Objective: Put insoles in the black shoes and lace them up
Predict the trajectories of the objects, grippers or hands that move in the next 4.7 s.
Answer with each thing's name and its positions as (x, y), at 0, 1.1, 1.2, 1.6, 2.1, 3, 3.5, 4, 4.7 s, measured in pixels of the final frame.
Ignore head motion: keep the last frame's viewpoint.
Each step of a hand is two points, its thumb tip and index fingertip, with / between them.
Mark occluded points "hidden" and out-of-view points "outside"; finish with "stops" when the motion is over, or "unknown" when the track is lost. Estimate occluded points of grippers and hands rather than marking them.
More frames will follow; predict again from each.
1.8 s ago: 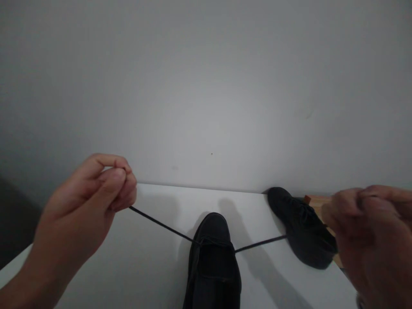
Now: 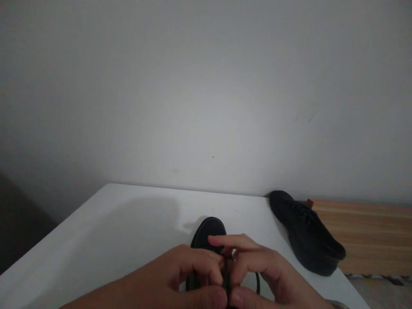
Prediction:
black shoelace: (227, 270) (216, 255) (216, 255) (215, 255) (214, 255) (214, 255) (212, 252) (212, 252) (216, 255)
left hand: (230, 293)/outside (140, 204)/(142, 199) unknown
right hand: (236, 295)/(234, 289) (307, 229)/(296, 216) (300, 232)/(292, 224) (281, 237)/(275, 235) (280, 241)/(274, 237) (279, 239)/(274, 238) (284, 242)/(279, 243) (298, 244)/(294, 241) (247, 264)/(247, 273)

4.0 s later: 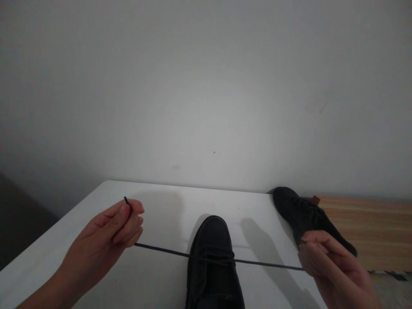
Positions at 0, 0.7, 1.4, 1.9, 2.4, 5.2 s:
black shoelace: (215, 257) (219, 257) (220, 258) (222, 259) (223, 260) (220, 265)
left hand: (132, 206)/(142, 213) (191, 271)/(197, 278) (193, 270)/(205, 271) (197, 282)/(208, 283) (205, 279)/(209, 284) (190, 282)/(196, 290)
right hand: (309, 247)/(303, 244) (253, 268)/(252, 277) (249, 278)/(252, 286) (244, 277)/(242, 286) unknown

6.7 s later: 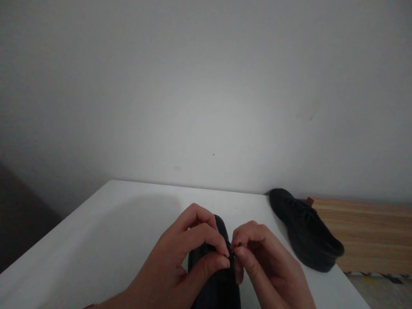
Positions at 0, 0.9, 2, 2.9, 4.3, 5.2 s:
black shoelace: (230, 253) (222, 261) (228, 268) (228, 259) (223, 262) (232, 276)
left hand: (226, 253)/(227, 260) (196, 283)/(214, 291) (225, 282)/(229, 303) (221, 280)/(238, 285) (216, 270)/(220, 269) (229, 292)/(231, 282)
right hand: (241, 247)/(237, 252) (239, 254)/(236, 255) (225, 252)/(219, 258) (234, 268)/(222, 255) (232, 261)/(229, 264) (239, 285)/(241, 291)

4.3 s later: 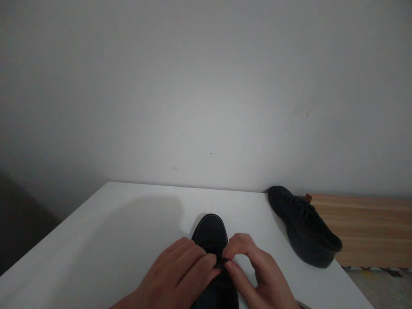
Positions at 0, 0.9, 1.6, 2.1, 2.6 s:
black shoelace: (220, 263) (229, 277) (223, 271) (224, 278) (221, 260)
left hand: (213, 271)/(218, 270) (227, 293)/(229, 282) (223, 283)/(236, 280) (217, 284)/(219, 288) (224, 274)/(227, 287)
right hand: (229, 261)/(227, 264) (237, 285)/(239, 291) (236, 277)/(227, 277) (235, 304)/(234, 300) (225, 266)/(216, 270)

